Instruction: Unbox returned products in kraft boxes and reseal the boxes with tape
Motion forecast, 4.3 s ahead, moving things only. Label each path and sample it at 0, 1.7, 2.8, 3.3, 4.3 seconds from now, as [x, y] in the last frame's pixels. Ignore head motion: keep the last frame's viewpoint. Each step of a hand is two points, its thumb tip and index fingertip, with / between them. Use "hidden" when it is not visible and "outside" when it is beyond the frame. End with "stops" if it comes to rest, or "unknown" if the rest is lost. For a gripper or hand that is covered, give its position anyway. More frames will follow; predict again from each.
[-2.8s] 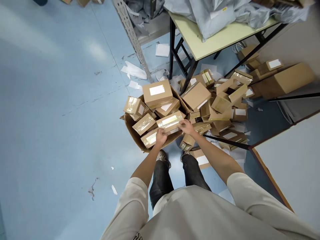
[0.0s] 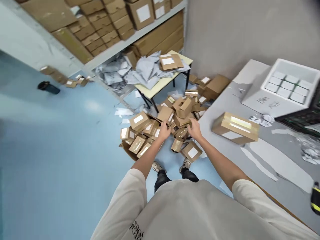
small taped kraft box: [127, 135] [127, 136] [152, 117] [192, 116] [224, 123]
right hand: [189, 126]/[187, 119] [127, 133]/[125, 132] [146, 126]/[146, 123] [196, 127]/[195, 123] [208, 127]/[207, 122]

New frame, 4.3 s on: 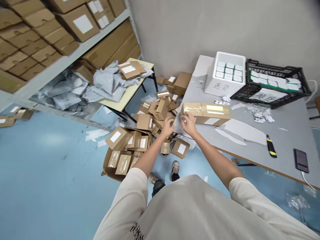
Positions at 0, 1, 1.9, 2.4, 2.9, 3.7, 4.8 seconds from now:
large kraft box with white label: [118, 139] [118, 139] [116, 138] [116, 140] [122, 134] [176, 117] [200, 113]
left hand: [173, 127]/[175, 121] [101, 168]/[102, 162] [114, 148]/[109, 147] [113, 150]/[107, 148] [111, 147]/[107, 139] [164, 127]/[162, 117] [186, 118]/[187, 113]
right hand: [183, 122]/[180, 118] [118, 153]/[116, 151] [124, 138]/[122, 135] [121, 139]/[121, 136] [129, 138]/[130, 131] [187, 128]/[189, 120] [201, 125]/[203, 120]

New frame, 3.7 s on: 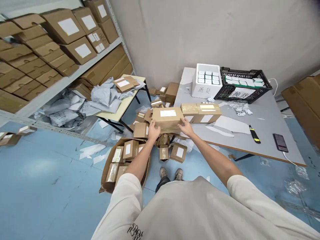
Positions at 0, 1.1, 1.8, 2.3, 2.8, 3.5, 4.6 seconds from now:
small taped kraft box: [190, 112] [190, 112] [190, 112] [190, 112] [190, 112] [206, 112] [207, 111]
large kraft box with white label: [168, 117] [188, 113] [187, 113] [180, 111] stops
left hand: [158, 127]/[156, 119] [176, 118]/[177, 114] [187, 110]/[187, 106] [176, 114]/[174, 108] [178, 115]/[179, 109] [214, 109]/[213, 105] [212, 110]/[211, 105]
right hand: [178, 125]/[179, 119] [191, 122]/[191, 118] [194, 124]/[191, 119] [189, 116]/[188, 111] [189, 114]/[189, 108] [221, 114]/[219, 106] [220, 109]/[217, 106]

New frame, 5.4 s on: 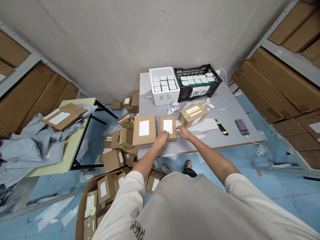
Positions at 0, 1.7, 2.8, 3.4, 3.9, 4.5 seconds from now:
long taped kraft box: [194, 114] [193, 113] [197, 119] [197, 122] [197, 122] [199, 119]
right hand: [178, 133]/[176, 130] [206, 111]/[204, 106] [212, 120]/[209, 109] [212, 121]/[213, 121] [211, 122]/[211, 115] [213, 116]/[215, 109]

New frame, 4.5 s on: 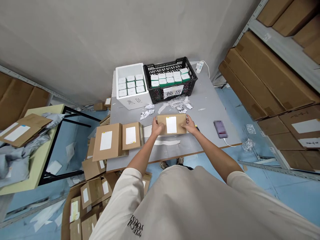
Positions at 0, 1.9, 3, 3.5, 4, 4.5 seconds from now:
left hand: [163, 123]/[155, 116] [164, 131]/[160, 127] unknown
right hand: [182, 124]/[186, 114] [184, 127]/[187, 125] [187, 125]/[192, 115] [190, 125]/[189, 124] [185, 123]/[183, 122] [169, 126]/[173, 120]

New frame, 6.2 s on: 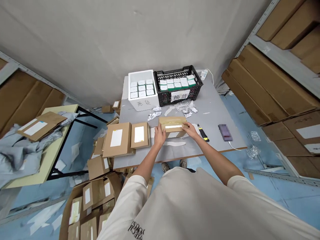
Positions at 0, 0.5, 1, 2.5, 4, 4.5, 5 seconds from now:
long taped kraft box: [173, 127] [178, 127] [182, 124] stops
black and yellow utility knife: [203, 133] [203, 133] [203, 129] [184, 121] [192, 122] [208, 119] [214, 115]
left hand: [165, 130]/[161, 123] [170, 135]/[170, 128] [179, 130]/[178, 127] [177, 136]/[178, 130] [176, 137]/[177, 128] [178, 136]/[178, 128] [192, 130]/[191, 124]
right hand: [183, 127]/[183, 124] [191, 130]/[190, 127] [203, 135]/[203, 133] [186, 122]/[183, 121] [194, 123]/[193, 123] [209, 120]/[208, 121] [215, 117]/[212, 117]

